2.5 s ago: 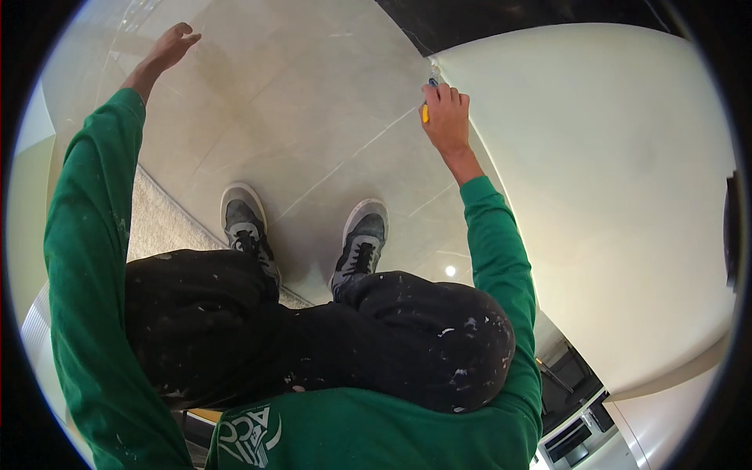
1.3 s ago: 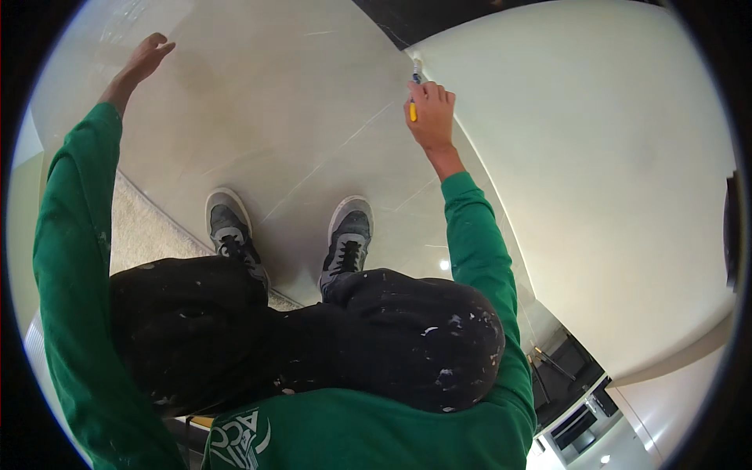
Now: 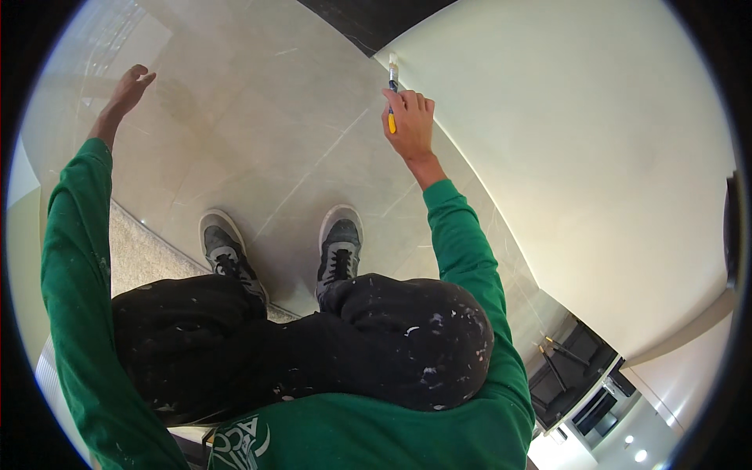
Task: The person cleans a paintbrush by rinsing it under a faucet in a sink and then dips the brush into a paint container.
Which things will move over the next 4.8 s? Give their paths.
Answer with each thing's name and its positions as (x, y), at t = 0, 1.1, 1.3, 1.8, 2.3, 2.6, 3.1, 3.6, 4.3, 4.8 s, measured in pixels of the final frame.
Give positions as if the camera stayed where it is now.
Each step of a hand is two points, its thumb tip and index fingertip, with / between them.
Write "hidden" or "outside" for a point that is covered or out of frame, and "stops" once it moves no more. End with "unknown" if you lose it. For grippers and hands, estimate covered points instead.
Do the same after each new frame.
paintbrush with blue and yellow handle: (392, 92) (450, 134) (453, 138) (447, 135) (436, 132) (434, 132) (430, 138) (392, 137) hidden hidden
left hand: (152, 72)/(146, 69) (144, 76)/(137, 74) (149, 73)/(142, 72) (144, 74)/(137, 73) (149, 70)/(142, 70) (147, 78)/(140, 78) (164, 90)/(155, 84) (149, 218)/(146, 217) (154, 376)/(166, 375) unknown
right hand: (389, 111)/(388, 94) (443, 151)/(442, 139) (446, 155)/(445, 143) (442, 151)/(441, 139) (432, 147)/(430, 136) (431, 150)/(430, 141) (427, 153)/(423, 141) (399, 150)/(387, 137) unknown

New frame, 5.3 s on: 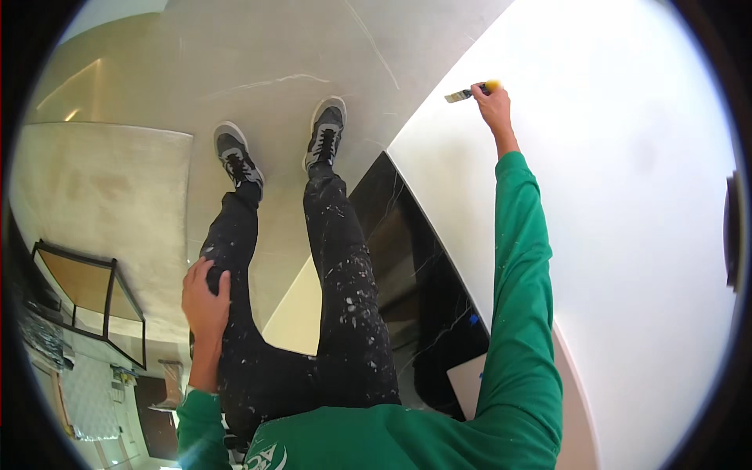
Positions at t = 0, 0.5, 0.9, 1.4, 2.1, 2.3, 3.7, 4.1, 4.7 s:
paintbrush with blue and yellow handle: (471, 92) (444, 92) (447, 91) (447, 88) (437, 93) (428, 94) (451, 91) (437, 90) (416, 103)
right hand: (474, 86)/(478, 90) (439, 90)/(449, 88) (444, 90)/(452, 85) (443, 85)/(452, 82) (435, 93)/(443, 90) (429, 97)/(435, 92) (448, 89)/(459, 88) (435, 88)/(444, 87) (413, 101)/(423, 97)

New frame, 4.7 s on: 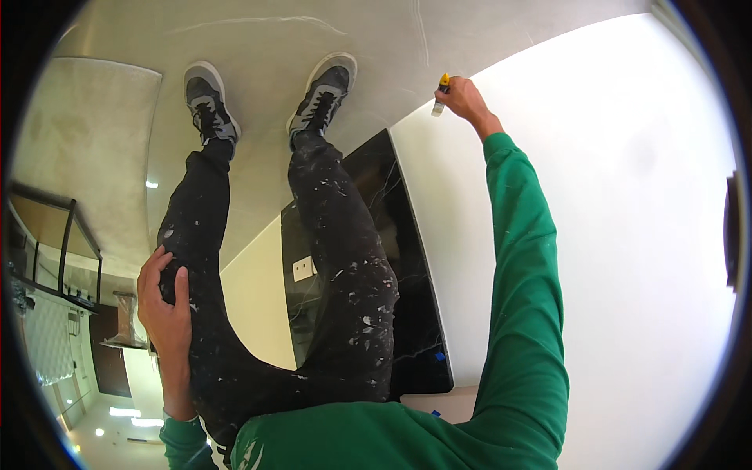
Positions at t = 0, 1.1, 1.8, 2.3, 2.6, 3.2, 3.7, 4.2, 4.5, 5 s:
paintbrush with blue and yellow handle: (442, 95) (412, 103) (398, 117) (446, 77) (446, 108) (387, 309) (347, 368) (210, 356) (173, 347) (141, 336)
right hand: (439, 92)/(451, 91) (410, 97)/(422, 101) (393, 111)/(403, 110) (446, 72)/(446, 82) (453, 103)/(445, 116) (413, 303)/(396, 302) (362, 371)/(354, 361) (202, 344)/(197, 337) (156, 334)/(148, 325) (141, 340)/(139, 333)

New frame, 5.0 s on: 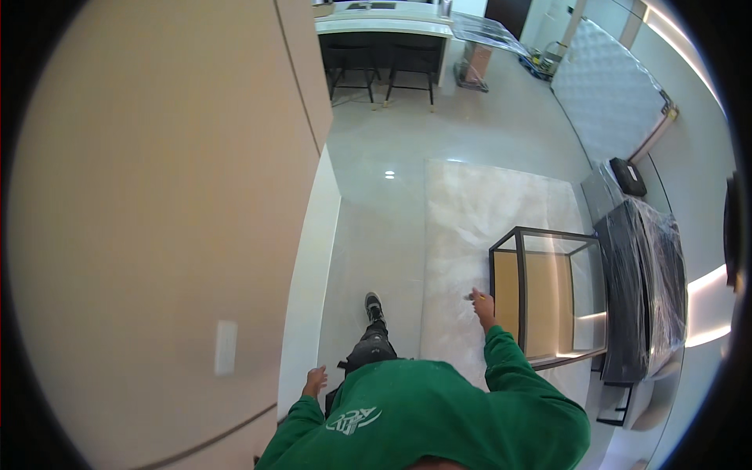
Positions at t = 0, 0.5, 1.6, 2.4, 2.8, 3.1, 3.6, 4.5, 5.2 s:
paintbrush with blue and yellow handle: (472, 297) (482, 343) (429, 71) (317, 41) (295, 53) (283, 59) (281, 69) (281, 73) (277, 61)
left hand: (326, 363)/(325, 368) (344, 224)/(341, 231) (340, 90)/(340, 96) (318, 110)/(321, 118) (250, 91)/(250, 97) (262, 82)/(257, 89) (266, 84)/(257, 90) (265, 88)/(256, 94) unknown
right hand: (475, 290)/(473, 296) (488, 338)/(489, 341) (434, 67)/(430, 70) (321, 40)/(320, 41) (300, 52)/(298, 53) (289, 58)/(286, 59) (284, 70)/(282, 71) (282, 73)/(281, 73) (281, 60)/(279, 62)

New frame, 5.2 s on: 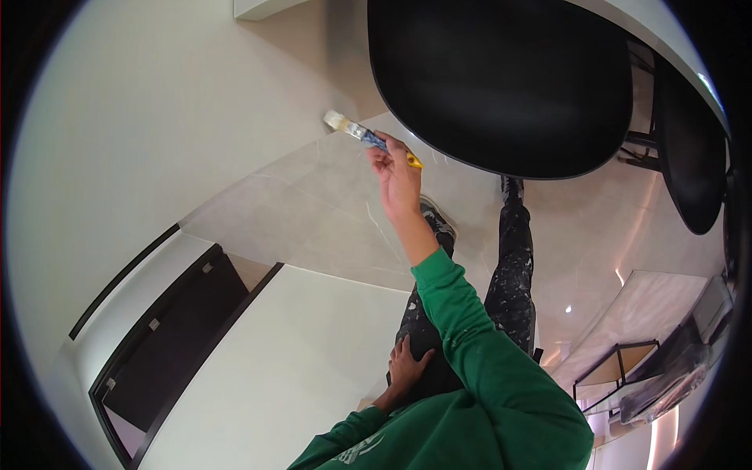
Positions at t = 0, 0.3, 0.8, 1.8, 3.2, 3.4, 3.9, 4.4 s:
paintbrush with blue and yellow handle: (372, 139) (371, 135) (377, 139) (359, 150) (600, 295) (591, 333) (561, 324) (453, 262)
right hand: (392, 141)/(382, 136) (384, 132)/(372, 129) (383, 139)/(372, 136) (370, 147)/(360, 144) (603, 288)/(598, 289) (601, 329)/(595, 328) (565, 322)/(561, 318) (448, 271)/(450, 260)

